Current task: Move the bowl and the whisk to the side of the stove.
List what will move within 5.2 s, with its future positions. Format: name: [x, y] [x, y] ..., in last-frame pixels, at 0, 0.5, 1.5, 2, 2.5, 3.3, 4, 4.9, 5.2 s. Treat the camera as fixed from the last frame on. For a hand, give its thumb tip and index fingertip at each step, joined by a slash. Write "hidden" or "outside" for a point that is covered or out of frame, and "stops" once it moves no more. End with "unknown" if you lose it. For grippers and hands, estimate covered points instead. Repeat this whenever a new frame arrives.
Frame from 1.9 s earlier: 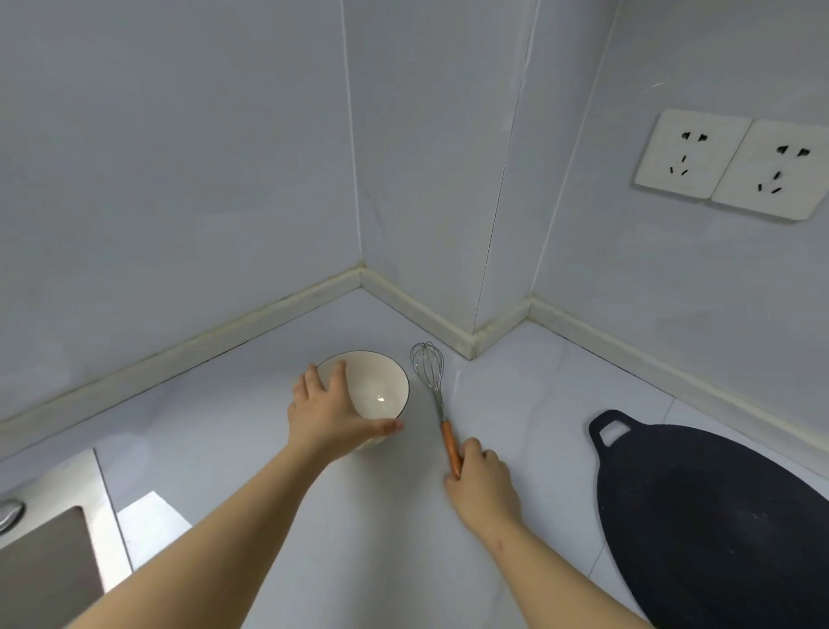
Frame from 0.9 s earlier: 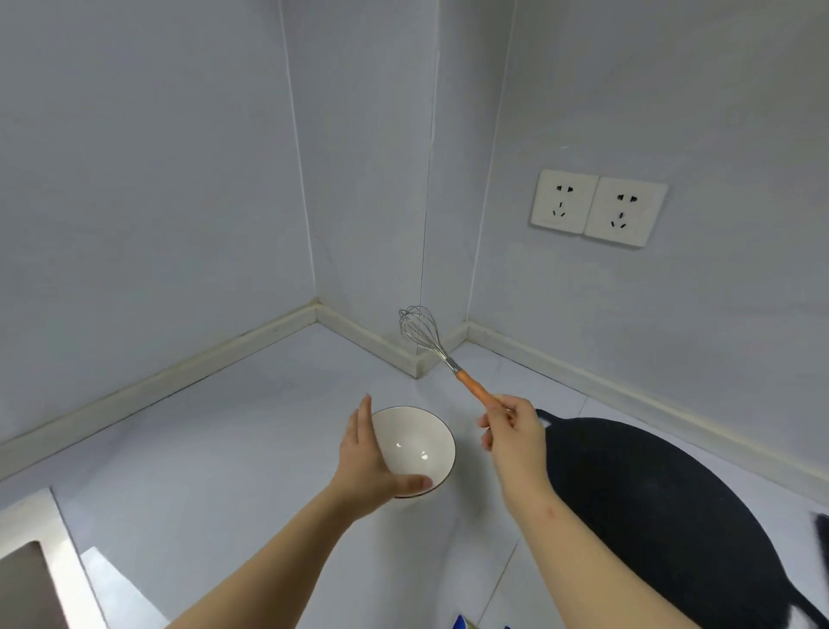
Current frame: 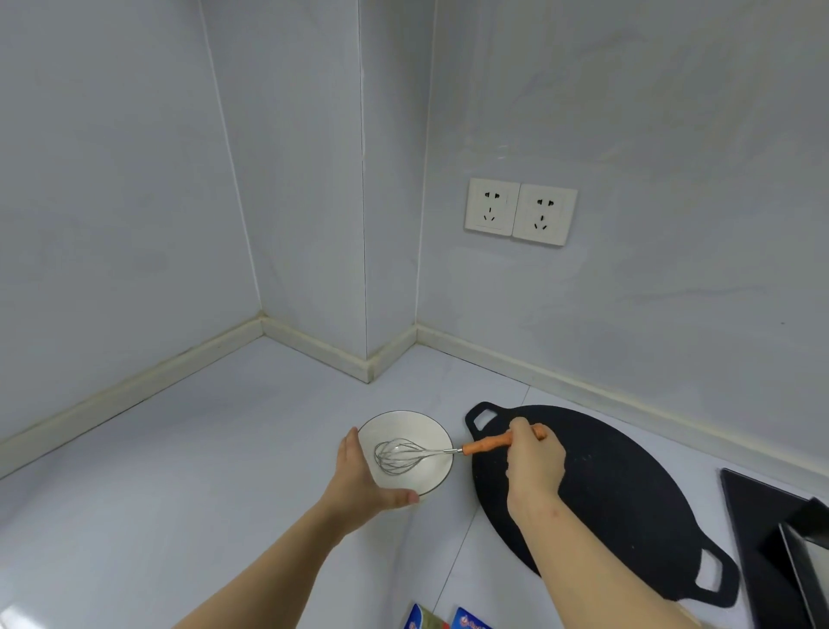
white ceramic bowl: [404, 454] [404, 454] [394, 433] [402, 430] [391, 439] [406, 419] [431, 369] [442, 342] [443, 343]
whisk with orange handle: [460, 450] [456, 459] [441, 439] [447, 438] [447, 437] [447, 437] [467, 387] [470, 356] [472, 357]
left hand: [422, 501]/[368, 432] [421, 502]/[376, 435] [406, 457]/[339, 410] [416, 444]/[366, 394] [490, 436]/[468, 390] [435, 441]/[380, 393] [453, 389]/[415, 355] [465, 360]/[428, 319] [467, 359]/[429, 323]
right hand: [516, 427]/[518, 437] [454, 446]/[453, 455] [428, 440]/[425, 440] [476, 483]/[461, 463] [568, 483]/[564, 470] [465, 481]/[465, 454] [458, 420]/[462, 403] [483, 395]/[481, 387] [511, 398]/[506, 390]

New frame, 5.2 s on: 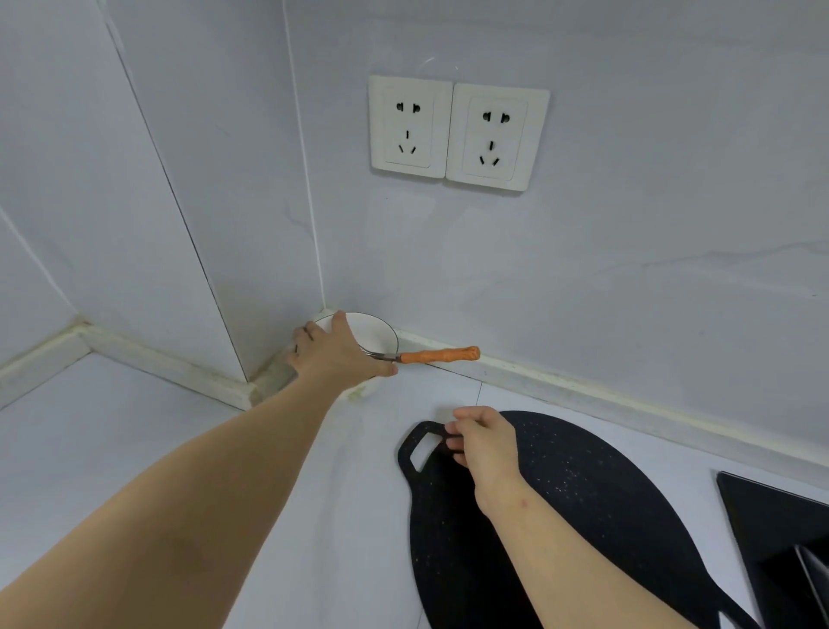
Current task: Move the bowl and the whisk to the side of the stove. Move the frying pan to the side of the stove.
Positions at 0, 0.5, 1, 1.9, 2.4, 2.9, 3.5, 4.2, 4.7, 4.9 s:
white ceramic bowl: [359, 346] [358, 348] [367, 364] [354, 380] stops
whisk with orange handle: [403, 358] [403, 353] [410, 377] stops
black two-handled frying pan: [565, 538] [565, 538] [565, 538] [565, 538] [552, 552] [553, 534] [562, 534] [570, 538] [562, 535] [557, 533]
left hand: [396, 365]/[339, 313] [398, 362]/[342, 307] [403, 383]/[348, 322] outside/[525, 598] outside/[513, 595] outside/[515, 570] outside/[531, 570] outside/[541, 569] outside/[537, 571] outside/[529, 568]
right hand: [460, 420]/[452, 409] [459, 434]/[450, 421] [463, 437]/[454, 425] outside/[554, 602] outside/[547, 620] outside/[550, 582] outside/[556, 570] [630, 627]/[622, 579] outside/[683, 573] [669, 625]/[671, 559]

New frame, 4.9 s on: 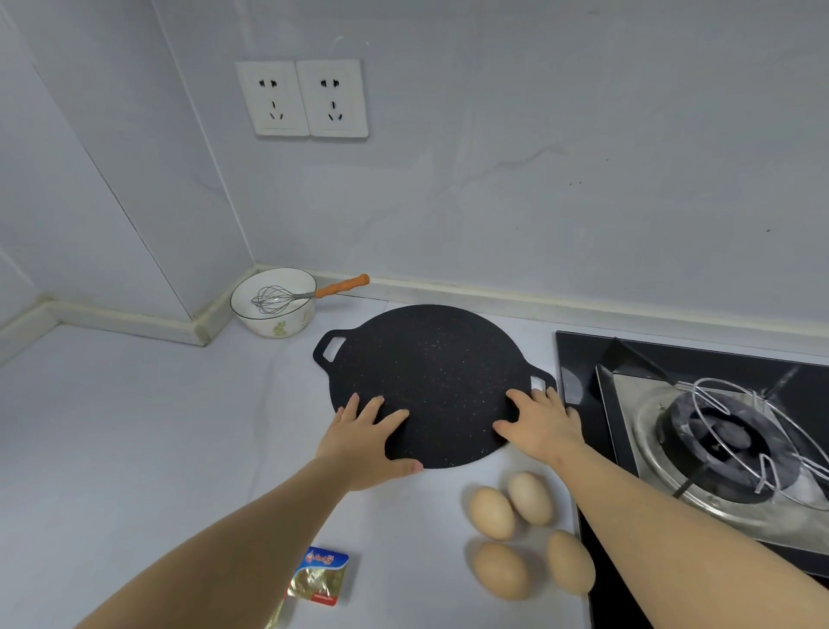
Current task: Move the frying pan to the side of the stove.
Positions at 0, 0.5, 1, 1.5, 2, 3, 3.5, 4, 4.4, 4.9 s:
light brown egg: [491, 512] [491, 512] [491, 512] [495, 516] [492, 498] [365, 415] [206, 384] [182, 360] [186, 354] [192, 353]
pale cream egg: [530, 498] [530, 498] [530, 498] [534, 510] [529, 494] [433, 421] [267, 374] [219, 352] stops
left hand: [420, 459]/[407, 403] [421, 457]/[411, 398] [428, 434]/[435, 412] [486, 510]/[496, 475] [493, 505]/[500, 461] [378, 406]/[358, 397] [220, 381]/[204, 374] [194, 360]/[171, 346] [196, 355]/[173, 341] [202, 356]/[183, 341]
right hand: [496, 417]/[507, 384] [496, 409]/[508, 374] [488, 424]/[489, 401] [523, 501]/[513, 460] [515, 493]/[507, 452] [418, 433]/[424, 391] [261, 384]/[271, 358] [214, 361]/[230, 335] [213, 356]/[225, 336] [209, 355]/[232, 335]

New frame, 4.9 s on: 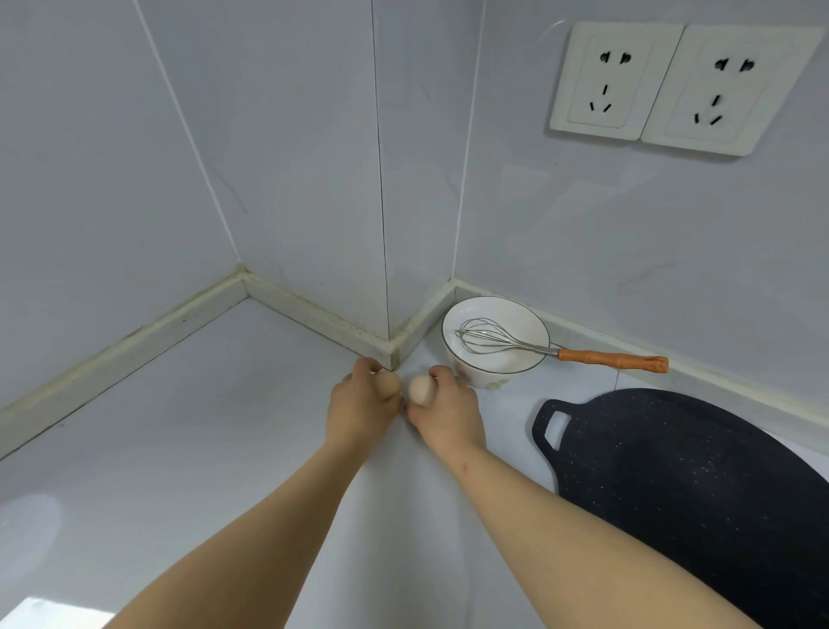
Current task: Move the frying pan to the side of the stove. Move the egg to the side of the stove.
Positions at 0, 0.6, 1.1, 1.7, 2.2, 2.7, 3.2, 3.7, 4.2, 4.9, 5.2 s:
darker brown egg: outside outside outside outside outside outside [428, 487] [442, 432] stops
beige egg: hidden hidden hidden outside outside outside [514, 500] [487, 431] [475, 416] [468, 405] [469, 404]
left hand: [398, 391]/[375, 363] [417, 451]/[393, 400] outside outside outside outside/[618, 610] [446, 505]/[420, 455] [449, 442]/[432, 402] [449, 440]/[432, 406] [448, 448]/[438, 407] [446, 453]/[441, 410]
right hand: [407, 395]/[429, 370] [473, 476]/[495, 420] outside outside outside outside [507, 516]/[502, 469] [478, 437]/[486, 399] [466, 422]/[473, 394] [464, 414]/[469, 385] [464, 416]/[474, 395]

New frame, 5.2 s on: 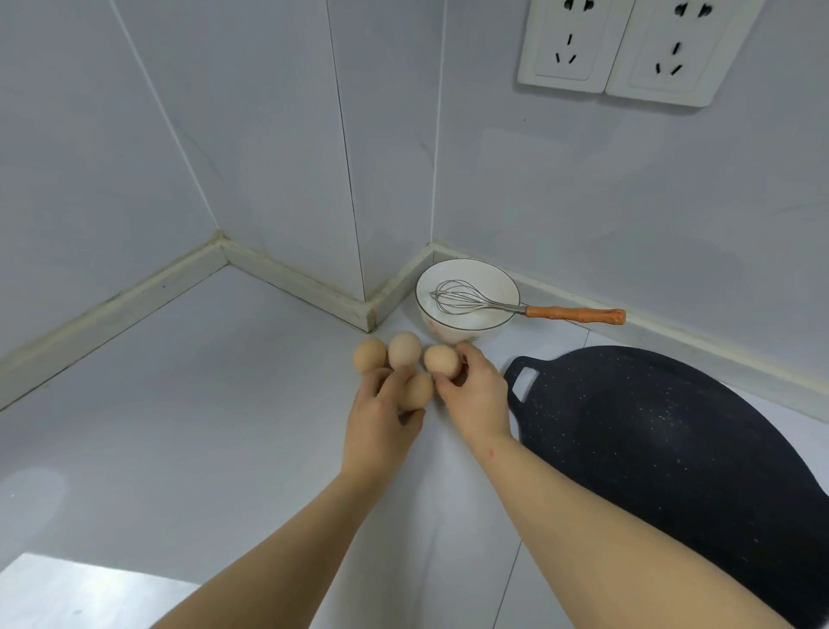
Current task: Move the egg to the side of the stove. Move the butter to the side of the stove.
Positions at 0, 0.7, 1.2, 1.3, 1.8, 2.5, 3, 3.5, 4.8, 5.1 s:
darker brown egg: [414, 390] [428, 397] [428, 385] [428, 386] [424, 394] [424, 394] [424, 394] [424, 394] [435, 394] [472, 384]
blue and gold butter packet: outside outside outside outside outside outside [425, 592] [385, 450] [386, 426] [386, 426]
blue and gold butter packet: outside outside outside outside outside outside [512, 623] [459, 465] [433, 439] [433, 439]
left hand: [418, 405]/[414, 366] [426, 408]/[421, 380] [428, 397]/[417, 357] [427, 400]/[417, 357] [448, 510]/[454, 474] outside [430, 626]/[413, 529] [369, 458]/[381, 421] [392, 417]/[388, 378] [397, 410]/[396, 373]
right hand: [435, 371]/[446, 352] [469, 405]/[479, 376] [469, 408]/[478, 378] [473, 410]/[481, 379] [524, 543]/[523, 495] outside outside/[518, 584] [457, 483]/[468, 453] [427, 399]/[449, 377] [465, 386]/[489, 377]

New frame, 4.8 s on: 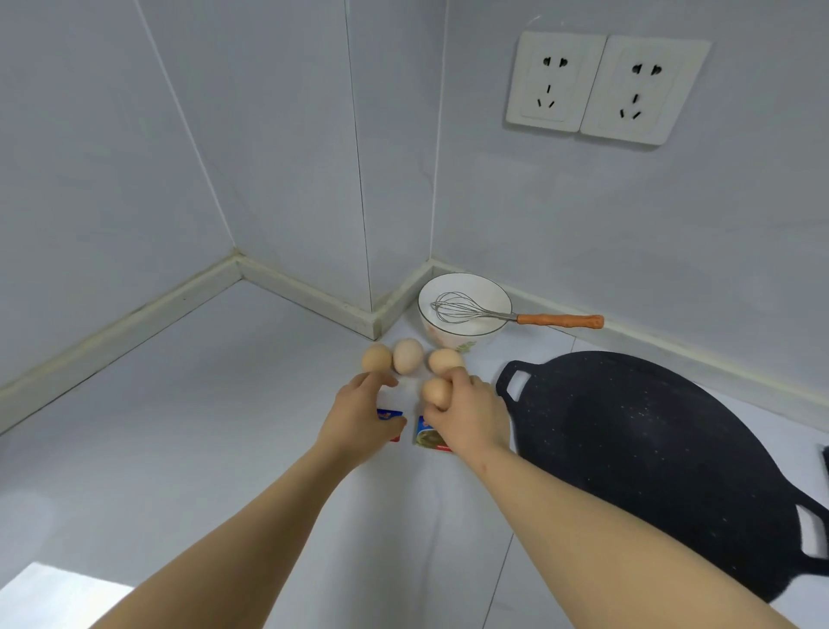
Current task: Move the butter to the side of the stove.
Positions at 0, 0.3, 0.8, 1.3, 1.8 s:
darker brown egg: [437, 393] [469, 384] [476, 367] stops
blue and gold butter packet: [431, 434] [431, 434] [431, 434] [431, 434] [447, 415]
left hand: [398, 414]/[394, 379] [402, 408]/[401, 375] [408, 412]/[403, 378] [404, 439]/[396, 391] [385, 417]/[393, 410]
right hand: [430, 397]/[449, 378] [464, 386]/[485, 379] [478, 367]/[488, 364] [448, 407]/[461, 383] [456, 423]/[464, 418]

